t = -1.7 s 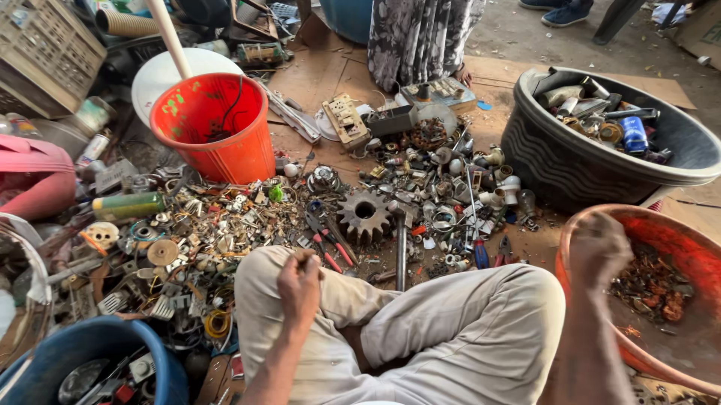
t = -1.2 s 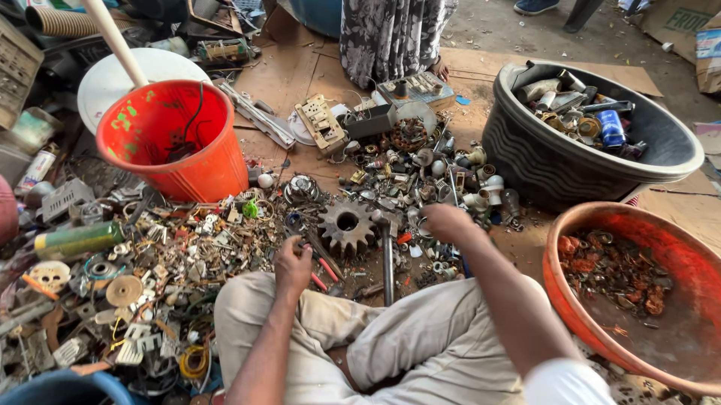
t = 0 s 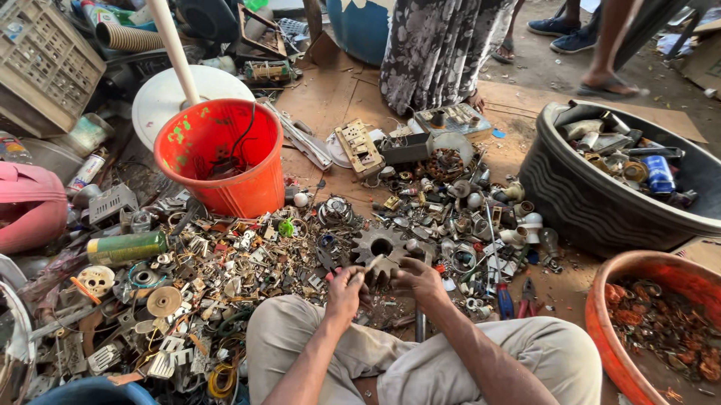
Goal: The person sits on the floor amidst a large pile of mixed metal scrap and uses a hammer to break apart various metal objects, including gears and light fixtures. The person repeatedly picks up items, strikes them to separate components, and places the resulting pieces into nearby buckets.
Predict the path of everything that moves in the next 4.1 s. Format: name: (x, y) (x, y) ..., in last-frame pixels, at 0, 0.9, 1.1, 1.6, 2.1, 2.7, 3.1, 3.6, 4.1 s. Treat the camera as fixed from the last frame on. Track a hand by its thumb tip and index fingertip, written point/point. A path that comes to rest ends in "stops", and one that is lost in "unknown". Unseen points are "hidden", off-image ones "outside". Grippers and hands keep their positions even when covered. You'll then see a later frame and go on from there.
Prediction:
metal hammer: (420, 313) (429, 269) (410, 254) (394, 253) (389, 259) (392, 263) (409, 278) (399, 283) (406, 291)
small socket part with wire: (379, 273) (352, 261) (354, 260) (352, 263) (353, 266) (349, 269) (349, 251) (345, 270) (390, 269)
left hand: (361, 275)/(367, 271) (349, 267)/(349, 271) (349, 268)/(349, 277) (351, 269)/(348, 279) (349, 269)/(347, 277) (345, 270)/(342, 278) (345, 259)/(346, 262) (352, 263)/(354, 260) (374, 280)/(375, 269)
right hand: (403, 270)/(402, 259) (422, 275)/(432, 280) (407, 268)/(415, 270) (394, 269)/(400, 264) (392, 272)/(402, 271) (394, 273)/(401, 279) (402, 271)/(402, 285) (389, 287)/(402, 293) (416, 261)/(408, 267)

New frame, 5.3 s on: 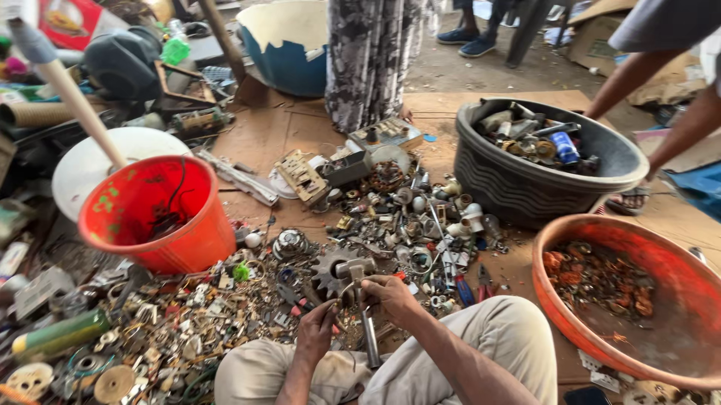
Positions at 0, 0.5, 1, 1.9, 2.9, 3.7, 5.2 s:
metal hammer: (366, 312) (366, 312) (366, 312) (366, 312) (366, 312) (378, 273) (335, 285)
small socket part with wire: (347, 294) (350, 296) (351, 302) (332, 301) (318, 307) (326, 290) (322, 310)
left hand: (335, 308)/(337, 300) (344, 312)/(349, 322) (340, 314)/(344, 313) (323, 306)/(322, 290) (324, 307)/(324, 309) (324, 301)/(324, 307) (323, 300)/(323, 304)
right hand: (366, 282)/(359, 285) (365, 285)/(361, 288) (360, 294)/(359, 288) (368, 287)/(369, 285) (368, 287)/(371, 277) (377, 292)/(380, 287) (353, 306)/(358, 286)

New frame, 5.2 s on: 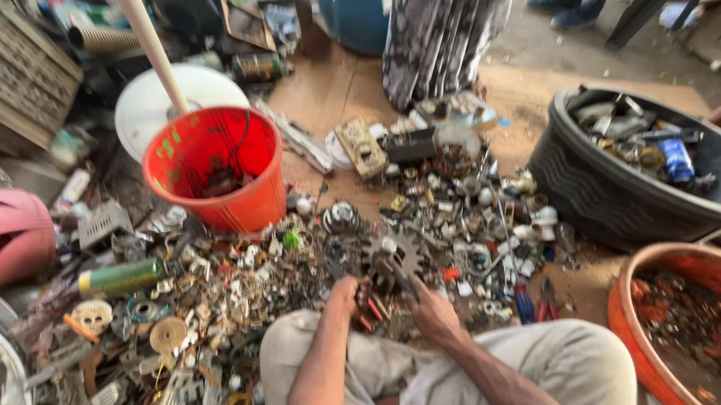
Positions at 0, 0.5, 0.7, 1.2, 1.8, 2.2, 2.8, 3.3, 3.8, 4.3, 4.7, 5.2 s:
metal hammer: (402, 277) (405, 276) (412, 272) (413, 291) (433, 359) stops
small socket part with wire: (366, 286) (369, 277) (372, 276) (358, 277) (392, 295) (414, 325) (421, 308) (426, 293) (431, 310) (431, 314) (428, 314) (420, 319)
left hand: (368, 275)/(368, 281) (368, 270)/(367, 276) (366, 272)/(367, 277) (353, 267)/(356, 266) (380, 297)/(383, 293) (404, 335)/(405, 331) (353, 320)/(364, 309) (386, 305)/(387, 284) (427, 301)/(427, 293) (432, 307)/(435, 306) (429, 307)/(433, 306) (422, 318)/(423, 313)
right hand: (406, 295)/(412, 274) (411, 290)/(419, 269) (414, 288)/(421, 266) (407, 299)/(406, 298) (411, 297)/(408, 287) (438, 324)/(428, 323) (499, 291)/(486, 282) (441, 304)/(438, 297) (439, 307)/(428, 305) (429, 314)/(422, 316) (427, 316)/(428, 322) (427, 312)/(422, 323)

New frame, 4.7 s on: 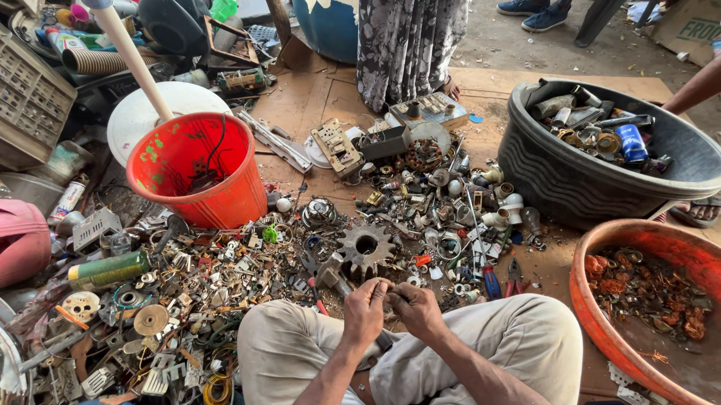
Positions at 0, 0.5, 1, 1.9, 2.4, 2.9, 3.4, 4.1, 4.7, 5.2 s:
small socket part with wire: (389, 291) (383, 297) (388, 282) (380, 309) (371, 313) (384, 303) (389, 300) (386, 251) (377, 292) (390, 296)
left hand: (386, 283)/(391, 282) (384, 296)/(386, 291) (370, 290)/(377, 281) (368, 315)/(372, 314) (352, 311)/(355, 310) (373, 302)/(376, 295) (388, 299)/(388, 293) (388, 264)/(390, 262) (374, 283)/(379, 285) (384, 296)/(391, 296)
right hand: (389, 294)/(392, 300) (389, 290)/(386, 302) (402, 283)/(406, 296) (387, 313)/(395, 314) (379, 324)/(389, 327) (388, 305)/(385, 308) (387, 307)/(387, 316) (492, 251)/(491, 245) (396, 289)/(396, 273) (408, 277)/(401, 294)

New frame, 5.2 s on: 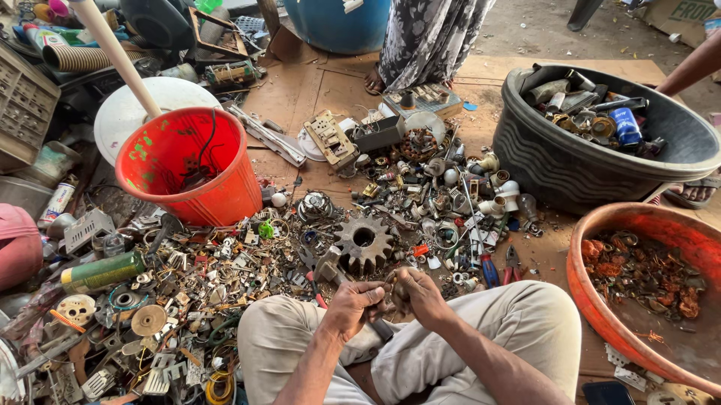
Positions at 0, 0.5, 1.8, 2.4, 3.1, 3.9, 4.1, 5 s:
small socket part with wire: (386, 290) (390, 296) (383, 276) (361, 266) (373, 278) (376, 292) hidden hidden
left hand: (381, 290)/(388, 289) (383, 293)/(390, 292) (372, 285)/(381, 284) (356, 273)/(358, 266) (362, 277)/(367, 274) (372, 290)/(376, 290) (295, 267)/(297, 268) (318, 269)/(316, 260)
right hand: (404, 270)/(398, 288) (391, 275)/(389, 303) (394, 275)/(392, 277) (393, 273)/(395, 262) (384, 273)/(379, 280) (396, 264)/(392, 278) (447, 234)/(440, 238) (395, 251)/(395, 239)

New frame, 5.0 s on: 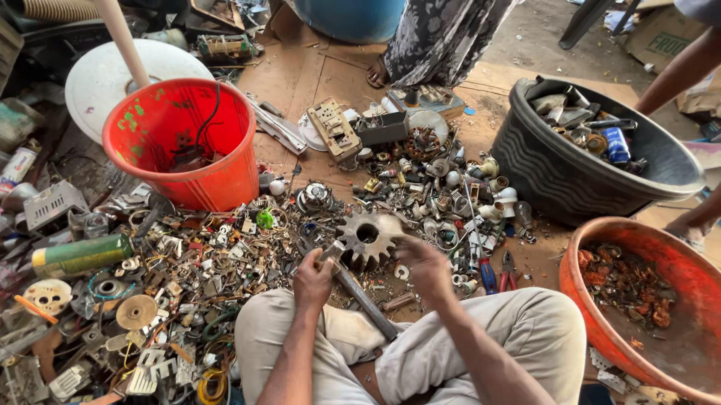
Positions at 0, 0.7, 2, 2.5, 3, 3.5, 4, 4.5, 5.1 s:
metal hammer: (356, 291) (356, 291) (421, 294) (422, 274) (385, 255) (384, 257) (384, 250) (387, 245) (383, 251)
small pale electrical fitting: hidden (409, 249) (292, 244) (353, 242) stops
left hand: (325, 261)/(322, 251) (327, 256)/(322, 250) (297, 240)/(290, 232) (354, 252)/(348, 239) (350, 252)/(346, 240) (349, 246)/(347, 235) (351, 250)/(345, 227) stops
right hand: (408, 248)/(407, 236) (406, 249)/(412, 250) (415, 299)/(415, 311) (418, 282)/(418, 287) (377, 264)/(382, 274) (375, 267)/(384, 277) (377, 260)/(385, 268) (382, 257)/(389, 262) (380, 261)/(389, 269)

